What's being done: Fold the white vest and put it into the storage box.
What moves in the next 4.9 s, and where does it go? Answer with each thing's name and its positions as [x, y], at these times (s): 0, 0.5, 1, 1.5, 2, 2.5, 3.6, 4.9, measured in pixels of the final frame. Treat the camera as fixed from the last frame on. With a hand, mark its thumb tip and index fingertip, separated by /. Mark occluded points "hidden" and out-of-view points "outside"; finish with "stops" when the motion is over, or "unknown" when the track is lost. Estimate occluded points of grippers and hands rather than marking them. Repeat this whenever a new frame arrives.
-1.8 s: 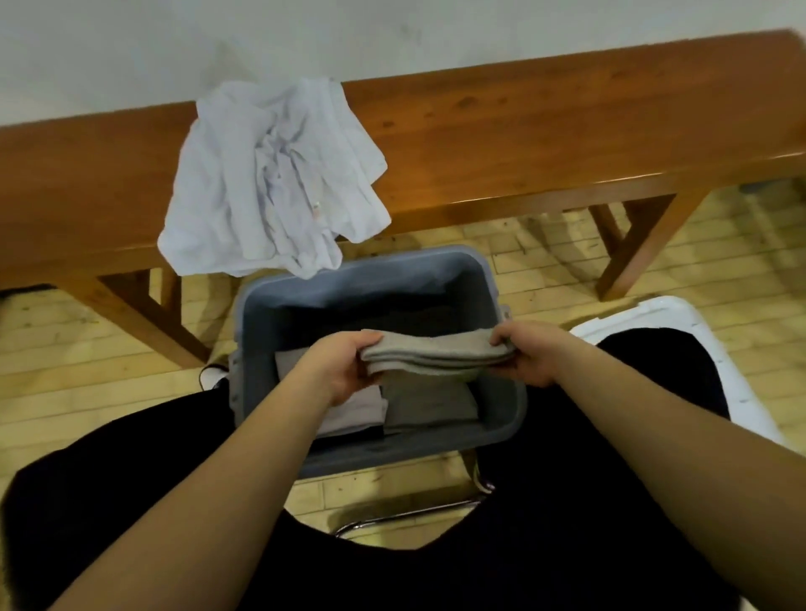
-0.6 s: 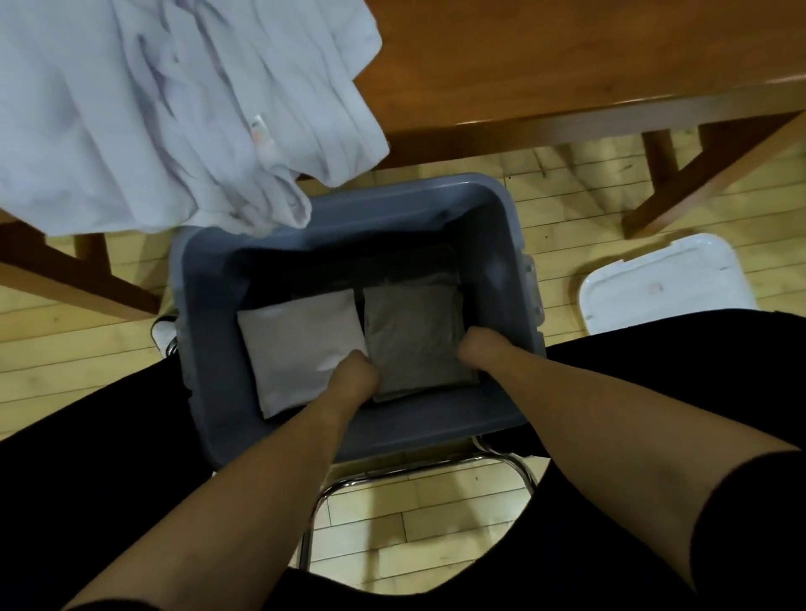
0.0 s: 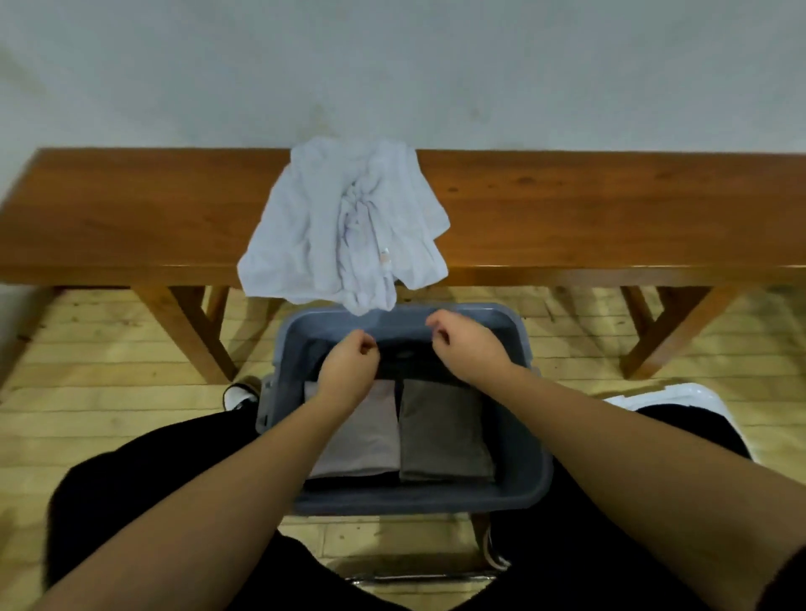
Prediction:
white vest: [365, 224] [365, 224] [349, 221] [333, 216] [322, 158] [330, 111] [291, 182] [457, 161]
left hand: [373, 349]/[376, 353] [340, 287]/[313, 242] [308, 240]/[313, 234] [264, 175]/[275, 184] outside outside outside outside
right hand: [437, 334]/[428, 326] [353, 253]/[334, 213] [335, 237]/[334, 212] [321, 205]/[328, 183] [301, 56]/[320, 73] outside [608, 30]/[575, 72] unknown

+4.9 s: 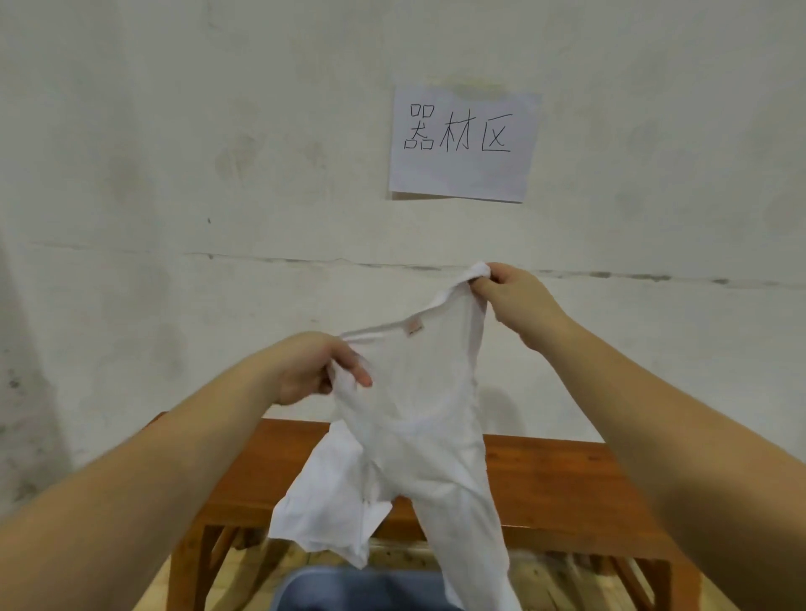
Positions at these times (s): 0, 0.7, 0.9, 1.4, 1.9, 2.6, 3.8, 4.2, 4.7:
white vest: [428, 447] [421, 462] [435, 457] [430, 457] [410, 462] [429, 477] [379, 492] [408, 509] [413, 546]
left hand: [349, 365]/[364, 375] [338, 299]/[346, 298] [339, 280]/[346, 269] [368, 301]/[374, 276] [368, 285]/[372, 288] [398, 266]/[409, 270] [344, 300]/[355, 304] [381, 304]/[383, 306] [401, 407]/[386, 401]
right hand: [478, 278]/[467, 286] [498, 282]/[492, 294] [510, 276]/[485, 281] [494, 292]/[484, 265] [483, 291]/[488, 296] [446, 262]/[456, 276] [458, 497]/[464, 501] [417, 431]/[411, 414] [449, 425]/[442, 419]

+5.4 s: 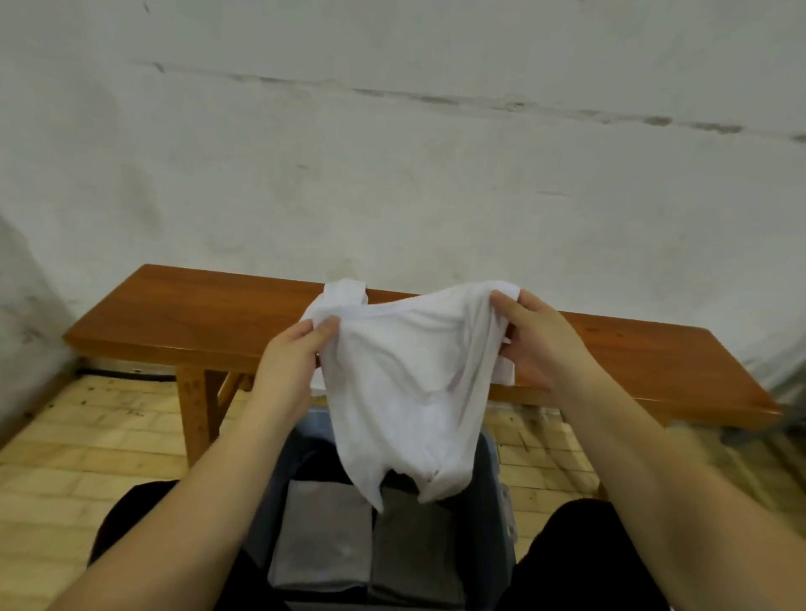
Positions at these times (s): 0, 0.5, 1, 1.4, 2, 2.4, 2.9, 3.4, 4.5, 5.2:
white vest: [409, 384] [399, 370] [396, 378] [400, 372] [418, 344] [415, 364] [431, 364] [444, 371] [448, 314] [448, 308]
left hand: [338, 314]/[335, 316] [257, 255]/[252, 266] [234, 275]/[239, 275] [255, 291]/[257, 277] [243, 248]/[246, 258] [241, 165]/[271, 174] [480, 208]/[475, 216] [478, 225]/[473, 202] [361, 241]/[362, 242] [385, 190]/[390, 202]
right hand: [494, 293]/[483, 291] [574, 310]/[566, 312] [575, 324]/[561, 319] [563, 328]/[558, 318] [597, 292]/[580, 288] [623, 194]/[627, 208] [447, 221]/[455, 219] [446, 234]/[451, 232] [525, 220]/[541, 216] [556, 211]/[555, 221]

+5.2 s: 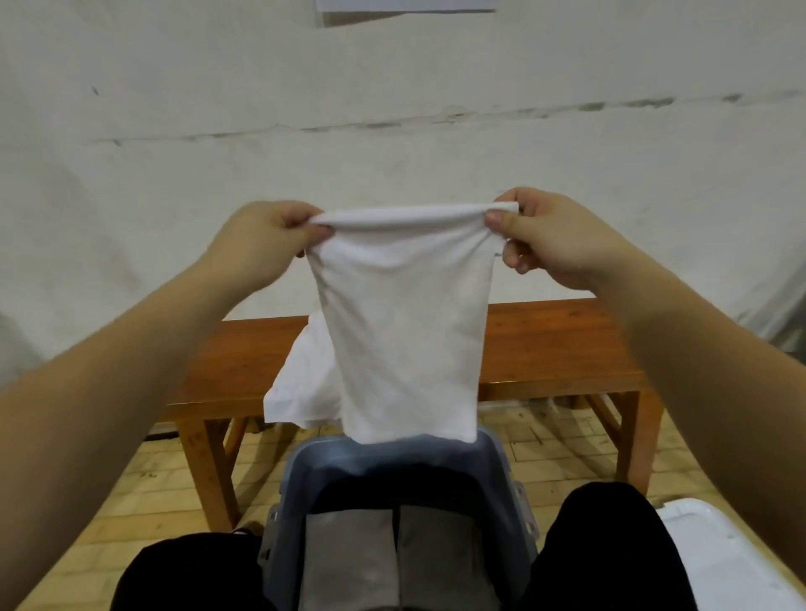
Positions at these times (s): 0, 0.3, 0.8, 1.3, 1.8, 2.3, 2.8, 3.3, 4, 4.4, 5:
white vest: [407, 321] [393, 328] [427, 319] [448, 299] [446, 305] [446, 328] [446, 340] [414, 398] [343, 468] [342, 518] [337, 524]
left hand: [327, 223]/[334, 233] [323, 239]/[328, 237] [346, 237]/[354, 247] [399, 230]/[402, 235] [405, 273]/[409, 275] [404, 350]/[397, 357] [418, 368]/[401, 370] [381, 434]/[383, 434] [318, 506]/[313, 507] [299, 589]/[295, 595] [317, 534]/[316, 546]
right hand: [488, 214]/[490, 223] [477, 269]/[494, 262] [498, 243]/[507, 247] [495, 232]/[499, 232] [488, 277]/[489, 280] [495, 375]/[501, 385] [479, 377]/[479, 383] [472, 441]/[467, 443] [393, 495]/[395, 495] [386, 591]/[397, 591] [393, 538]/[397, 550]

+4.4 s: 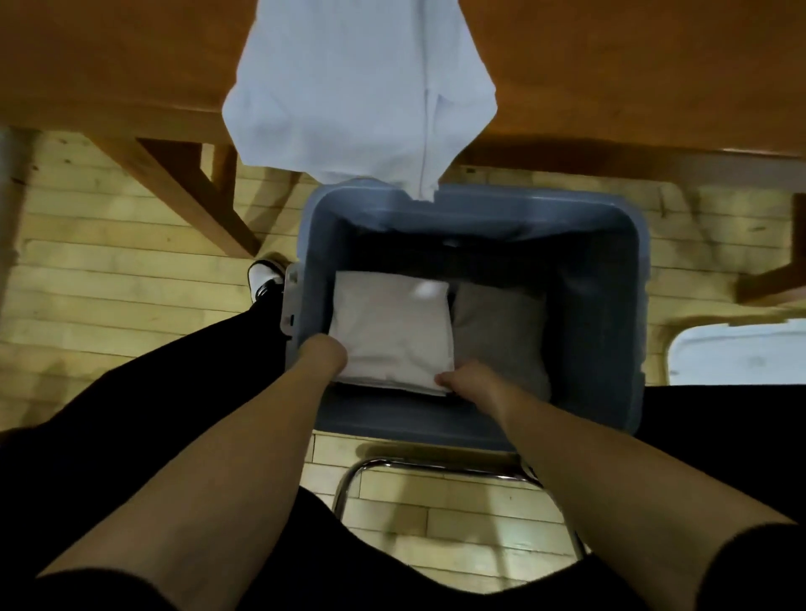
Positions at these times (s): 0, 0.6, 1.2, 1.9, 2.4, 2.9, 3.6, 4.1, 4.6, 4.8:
white vest: [392, 331] [391, 371] stops
white vest: [361, 82] [361, 82] [361, 82] [363, 54] [389, 27] [553, 64] [687, 65] hidden hidden hidden
left hand: [335, 364]/[331, 362] [354, 319]/[353, 326] [358, 189]/[352, 102] [335, 155]/[345, 68] [396, 152]/[405, 87] outside unknown
right hand: [435, 381]/[445, 373] [455, 343]/[458, 354] [468, 186]/[416, 113] [489, 148]/[437, 90] [536, 76]/[502, 94] [671, 92]/[632, 59] unknown

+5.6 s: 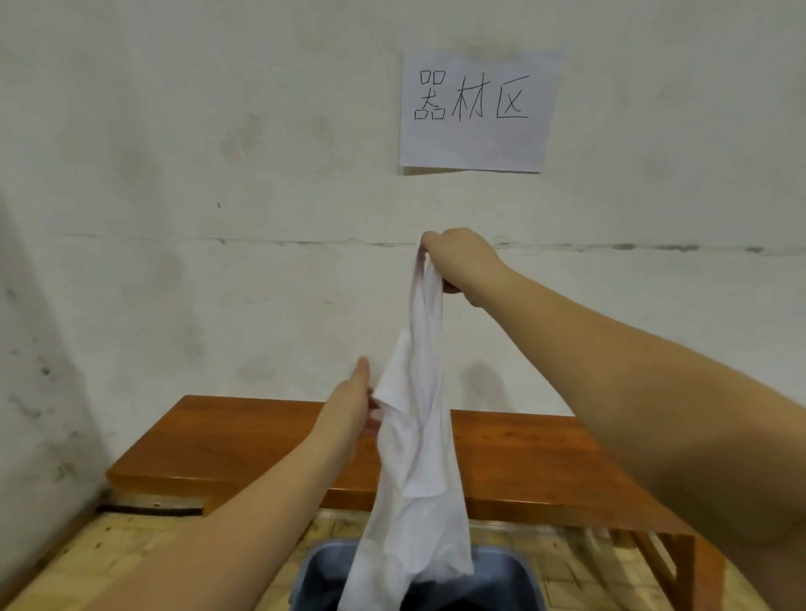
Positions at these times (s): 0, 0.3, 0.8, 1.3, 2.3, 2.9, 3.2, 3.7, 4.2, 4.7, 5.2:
white vest: [416, 454] [437, 441] [440, 416] [428, 432] [429, 433] [444, 455] [430, 466] [396, 454] [401, 482] [421, 474] [423, 488]
left hand: [365, 359]/[382, 395] [435, 376]/[410, 393] [410, 362]/[418, 369] [358, 251]/[367, 253] [368, 264]/[373, 262] [421, 282]/[433, 277] [430, 307]/[439, 301] [386, 299]/[395, 294] [349, 281]/[354, 274] [383, 331]/[391, 335] [418, 509]/[395, 463]
right hand: [433, 245]/[437, 259] [432, 241]/[428, 255] [487, 248]/[471, 246] [514, 258]/[505, 256] [491, 276]/[504, 280] [448, 271]/[456, 287] [448, 297]/[437, 294] [431, 503]/[429, 505] [458, 402]/[451, 408] [415, 414]/[412, 415] [443, 407]/[431, 403]

